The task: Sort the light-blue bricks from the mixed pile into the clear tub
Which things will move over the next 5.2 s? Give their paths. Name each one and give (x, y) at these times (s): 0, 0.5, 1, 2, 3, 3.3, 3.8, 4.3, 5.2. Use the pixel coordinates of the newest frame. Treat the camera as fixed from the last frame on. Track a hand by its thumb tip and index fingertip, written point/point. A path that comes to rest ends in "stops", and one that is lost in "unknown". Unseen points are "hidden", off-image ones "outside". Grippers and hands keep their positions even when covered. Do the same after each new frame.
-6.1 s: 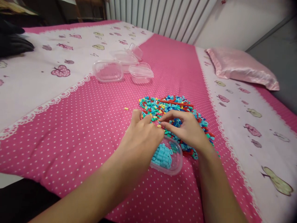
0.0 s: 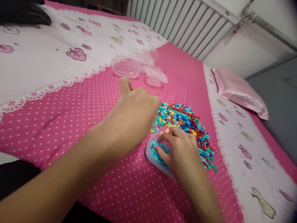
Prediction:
right hand: (156, 146)/(157, 142) (175, 133)/(175, 136) (171, 126)/(168, 122) (160, 127)/(157, 126) (159, 122)/(160, 121) (160, 123)/(160, 122) (160, 123)/(161, 123) (160, 123)/(161, 124) (173, 124)/(174, 125)

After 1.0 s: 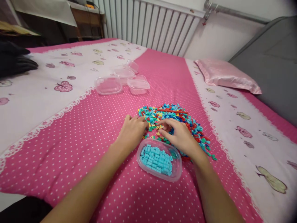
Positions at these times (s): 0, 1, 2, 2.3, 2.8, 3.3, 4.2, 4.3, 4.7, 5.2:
left hand: (147, 129)/(147, 132) (140, 125)/(145, 126) (150, 147)/(145, 154) (148, 146)/(146, 151) (146, 150)/(143, 156) (145, 148)/(143, 158) (144, 142)/(142, 150) (138, 138)/(138, 144) (132, 136)/(131, 143) (138, 133)/(133, 143)
right hand: (160, 130)/(157, 127) (151, 133)/(149, 133) (150, 128)/(150, 128) (150, 129)/(151, 128) (150, 130)/(151, 129) (150, 130)/(151, 130) (159, 128)/(161, 129) (160, 135)/(161, 137) (148, 155)/(153, 159) (150, 152)/(152, 155)

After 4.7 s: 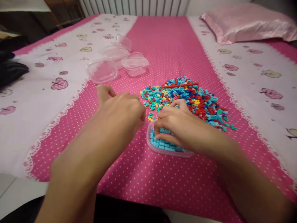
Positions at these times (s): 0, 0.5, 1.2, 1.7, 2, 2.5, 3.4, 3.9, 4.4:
left hand: (136, 119)/(136, 127) (140, 115)/(137, 126) (142, 103)/(144, 96) (144, 105)/(145, 106) (147, 102)/(149, 103) (151, 106)/(151, 109) (164, 110)/(161, 112) (143, 107)/(145, 105) (145, 109)/(148, 106)
right hand: (156, 135)/(162, 138) (158, 132)/(161, 135) (186, 95)/(186, 97) (173, 95)/(170, 87) (202, 73)/(190, 62) (215, 65)/(207, 57) (167, 110)/(165, 112) (164, 126)/(163, 132) (163, 126)/(162, 132)

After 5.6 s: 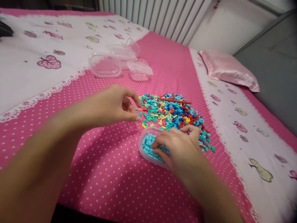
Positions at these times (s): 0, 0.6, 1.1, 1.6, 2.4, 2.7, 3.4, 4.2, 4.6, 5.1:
clear plastic tub of light-blue bricks: (157, 147) (157, 147) (157, 147) (157, 147) (160, 138) (163, 142) (168, 144) (166, 144) (167, 145) (171, 155)
left hand: (142, 119)/(140, 111) (142, 127)/(141, 115) (140, 126)/(138, 114) unknown
right hand: (156, 147)/(154, 153) (159, 151)/(156, 157) (155, 151)/(158, 155) (177, 118)/(177, 111) (215, 152)/(217, 141) (203, 148)/(203, 141) (188, 148)/(190, 142) (189, 148)/(188, 145) (214, 143)/(207, 142) (199, 105)/(190, 108)

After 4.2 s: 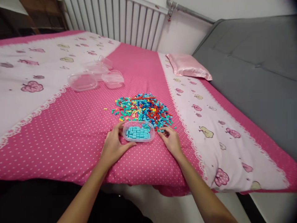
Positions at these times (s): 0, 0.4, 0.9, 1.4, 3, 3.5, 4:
clear plastic tub of light-blue bricks: (138, 131) (138, 131) (142, 137) (148, 141) stops
small handful of light-blue bricks: hidden hidden hidden (150, 115) (155, 106) (154, 107) (151, 119)
left hand: (134, 141)/(125, 123) (135, 143)/(124, 124) (139, 144)/(130, 132) unknown
right hand: (157, 131)/(158, 130) (164, 122)/(164, 123) (145, 100)/(143, 103) (148, 114)/(149, 115) (151, 105)/(155, 108) (148, 107)/(152, 109) (145, 126)/(151, 123)

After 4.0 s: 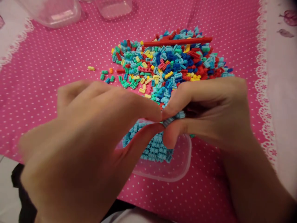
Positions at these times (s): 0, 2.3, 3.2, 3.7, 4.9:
small handful of light-blue bricks: (174, 118) hidden (184, 119) (186, 117) hidden
light-blue brick: hidden hidden (170, 123) (147, 122) hidden
left hand: (162, 143)/(167, 131) (152, 135)/(148, 163) (171, 119)/(167, 124) (141, 123)/(139, 125) (145, 154)/(150, 172)
right hand: (149, 139)/(170, 131) (159, 93)/(153, 103) (146, 147)/(182, 123) (145, 131)/(151, 125) (156, 96)/(161, 95)

